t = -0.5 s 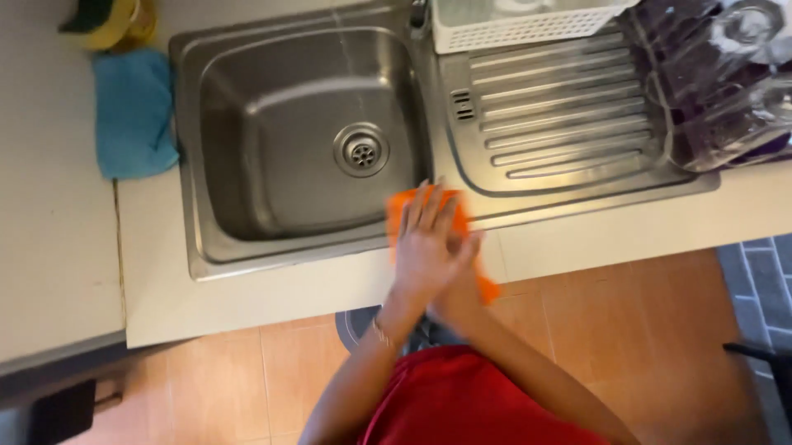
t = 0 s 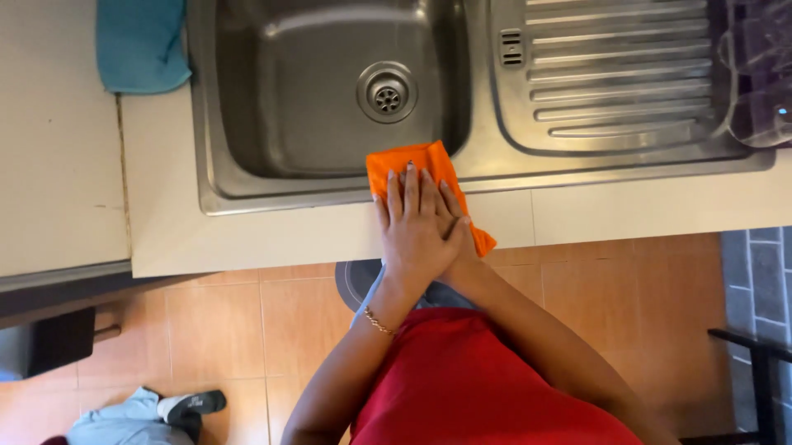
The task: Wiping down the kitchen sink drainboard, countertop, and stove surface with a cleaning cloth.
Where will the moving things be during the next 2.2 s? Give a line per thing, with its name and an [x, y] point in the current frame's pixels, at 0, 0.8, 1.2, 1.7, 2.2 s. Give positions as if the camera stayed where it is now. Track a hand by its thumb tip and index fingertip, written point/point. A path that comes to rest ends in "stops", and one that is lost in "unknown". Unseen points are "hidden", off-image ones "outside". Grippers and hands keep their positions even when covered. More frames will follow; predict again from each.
orange cleaning cloth: [421, 198] [334, 206] [459, 189] [332, 192] [528, 185]
left hand: [468, 222]/[429, 173] [357, 206]/[333, 173] [484, 206]/[471, 152] [379, 175]/[331, 151] [466, 211]/[459, 173]
right hand: [410, 236]/[412, 195] [486, 266]/[491, 220] [485, 246]/[490, 204] [521, 242]/[524, 212] [499, 202]/[506, 166]

